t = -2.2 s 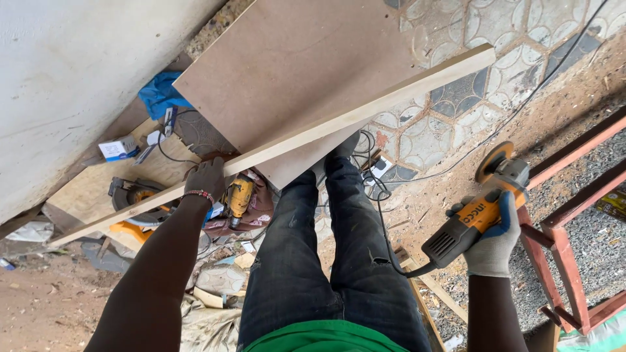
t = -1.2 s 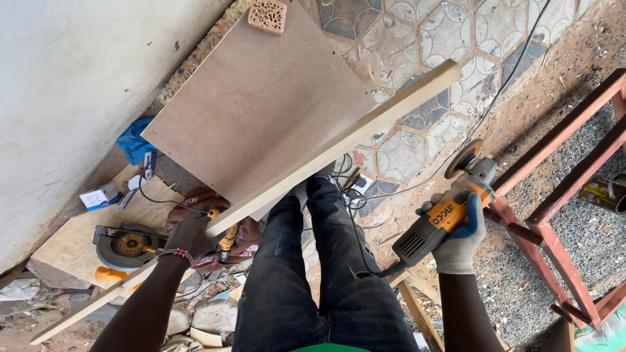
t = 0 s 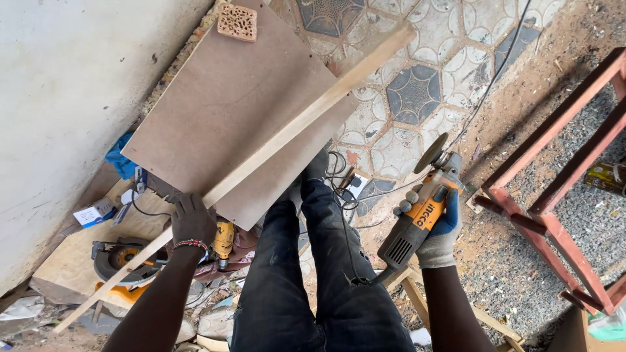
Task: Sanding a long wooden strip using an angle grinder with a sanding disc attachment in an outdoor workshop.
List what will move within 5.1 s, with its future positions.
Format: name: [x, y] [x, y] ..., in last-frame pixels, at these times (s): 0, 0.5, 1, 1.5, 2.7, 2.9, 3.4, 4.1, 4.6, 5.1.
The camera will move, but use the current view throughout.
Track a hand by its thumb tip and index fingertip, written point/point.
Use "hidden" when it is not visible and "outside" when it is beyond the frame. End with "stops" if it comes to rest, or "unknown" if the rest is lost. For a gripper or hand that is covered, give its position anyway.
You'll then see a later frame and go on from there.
long pale wooden strip: [235, 178] [237, 174] [212, 195] [208, 193] [235, 173] [236, 169] [234, 169] [239, 167] stops
orange and grey angle grinder: [424, 209] [427, 197] [397, 172] [373, 153] [374, 109] [335, 140] [385, 95] [386, 108] [366, 154] [414, 206]
left hand: [217, 208]/[196, 197] [246, 179]/[229, 148] [263, 167]/[225, 142] [264, 166]/[226, 141] [262, 168]/[222, 144] [261, 170]/[221, 145] [260, 170]/[220, 145] [260, 169]/[219, 144] [259, 171]/[219, 144] [263, 133]/[229, 133]
right hand: [453, 190]/[423, 181] [446, 176]/[432, 180] [385, 169]/[387, 157] [363, 148]/[369, 137] [359, 102]/[370, 100] [323, 143]/[338, 137] [370, 89]/[380, 87] [373, 102]/[383, 99] [354, 150]/[363, 147] [403, 198]/[408, 195]

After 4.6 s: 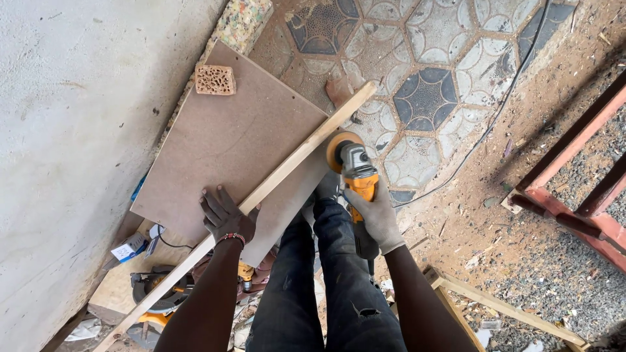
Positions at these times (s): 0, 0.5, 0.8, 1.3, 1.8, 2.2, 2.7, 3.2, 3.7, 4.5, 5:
long pale wooden strip: [235, 217] [236, 212] [223, 217] [211, 225] [208, 225] [210, 211] stops
orange and grey angle grinder: [361, 191] [418, 241] [413, 255] [414, 266] [416, 267] [415, 266] [418, 280] [442, 318] outside [355, 325] [358, 299]
left hand: [261, 208]/[219, 187] [257, 175]/[227, 176] [221, 114]/[245, 124] [219, 109]/[245, 136] [225, 109]/[262, 126] [224, 130]/[242, 124] [289, 170]/[289, 205] [403, 286]/[367, 298] [400, 269]/[381, 278] [296, 226]/[293, 233] [286, 199]/[282, 197]
right hand: [346, 189]/[358, 182] [406, 234]/[412, 229] [410, 251]/[415, 243] [410, 258]/[412, 250] [412, 261]/[414, 249] [412, 257]/[413, 252] [415, 272]/[419, 265] [438, 313]/[442, 305] [442, 350]/[443, 343] [362, 314]/[356, 305] [366, 292]/[352, 286]

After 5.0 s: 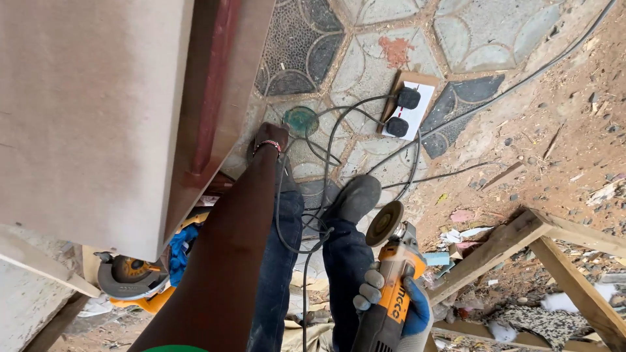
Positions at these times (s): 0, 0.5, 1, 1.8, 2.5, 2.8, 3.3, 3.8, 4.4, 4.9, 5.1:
long pale wooden strip: [39, 262] [39, 262] [39, 262] [39, 262] [39, 262] [39, 262] outside outside outside outside outside
orange and grey angle grinder: [392, 291] [394, 282] [367, 289] outside outside outside outside outside [434, 326] [501, 339] outside
round green lid: [300, 121] [315, 107] [310, 75] hidden outside stops
left hand: [281, 131]/[277, 129] [306, 107]/[298, 107] [293, 80]/[298, 68] unknown
right hand: [409, 278]/[379, 267] [410, 270]/[380, 260] [383, 272]/[362, 261] [395, 350]/[366, 319] outside outside outside outside [461, 305]/[409, 277] [558, 261]/[464, 260] [539, 331]/[458, 277]

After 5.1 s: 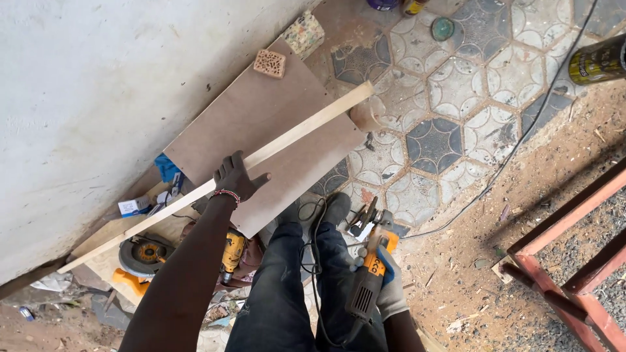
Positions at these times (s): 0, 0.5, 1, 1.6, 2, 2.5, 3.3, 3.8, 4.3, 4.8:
long pale wooden strip: [223, 180] [204, 189] [207, 186] [213, 184] [214, 184] [225, 181] stops
orange and grey angle grinder: [374, 265] [359, 239] [353, 214] [369, 163] [350, 143] [348, 134] [364, 229] [360, 258] [353, 262] [354, 262]
left hand: [271, 176]/[242, 153] [264, 159]/[248, 140] [274, 164]/[248, 139] [272, 182]/[245, 138] [271, 183]/[244, 138] [274, 186]/[244, 138] [295, 117]/[278, 109] [280, 110]/[279, 105] stops
right hand: [377, 249]/[369, 245] [353, 234]/[355, 225] [343, 200]/[350, 199] [353, 146]/[364, 145] [334, 137]/[355, 139] [328, 129]/[348, 131] [364, 216]/[364, 217] [366, 244]/[358, 245] [361, 247]/[354, 246] [362, 248]/[356, 248]

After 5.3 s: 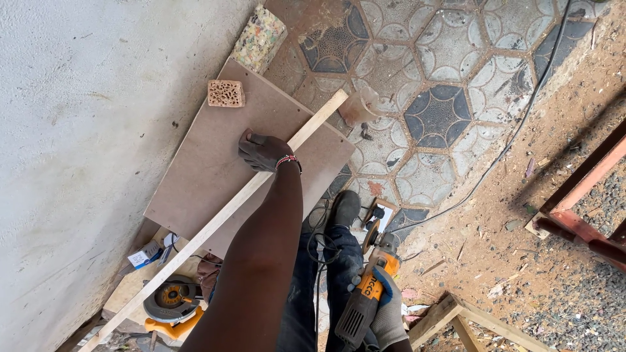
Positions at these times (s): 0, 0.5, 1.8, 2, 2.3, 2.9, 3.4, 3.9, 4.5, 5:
long pale wooden strip: [219, 220] [219, 220] [198, 242] [196, 241] [198, 238] [203, 234] [209, 230] [212, 227] [209, 228] [214, 226]
orange and grey angle grinder: [371, 285] [366, 278] [363, 270] [366, 253] [363, 237] [343, 162] [345, 147] [337, 147] [337, 140] [345, 155]
left hand: [249, 137]/[249, 130] [281, 143]/[270, 131] [260, 182]/[232, 168] [261, 183]/[210, 178] [264, 187]/[212, 174] stops
right hand: [375, 268]/[367, 266] [370, 265]/[361, 260] [355, 258]/[357, 255] [350, 252]/[362, 248] [345, 228]/[361, 226] [321, 156]/[346, 152] [327, 141]/[346, 138] [316, 141]/[335, 138] [318, 135]/[337, 130] [328, 143]/[343, 138]

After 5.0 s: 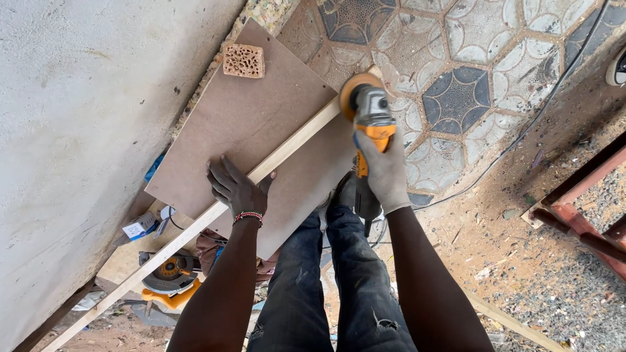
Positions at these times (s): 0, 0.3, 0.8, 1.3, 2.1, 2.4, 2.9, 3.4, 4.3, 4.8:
long pale wooden strip: [219, 207] [216, 207] [204, 222] [196, 224] [284, 226] [276, 216] [277, 217] [298, 226] [298, 223] hidden
orange and grey angle grinder: [372, 145] [422, 148] [347, 135] [327, 115] [373, 191] [366, 186] [345, 161] [350, 177] [347, 190] [345, 198]
left hand: [274, 173]/[221, 154] [268, 175]/[228, 156] [261, 170]/[208, 166] [228, 205]/[178, 197] [215, 332]/[212, 328] [217, 339]/[215, 332] [219, 336]/[215, 333] [237, 339]/[232, 339] [241, 333]/[230, 327] unknown
right hand: [356, 132]/[371, 126] [427, 126]/[433, 130] [350, 110]/[352, 105] [328, 92]/[324, 88] [370, 180]/[372, 174] [353, 176]/[365, 174] [323, 150]/[344, 148] [334, 168]/[347, 165] [327, 178]/[347, 179] [330, 188]/[347, 188]

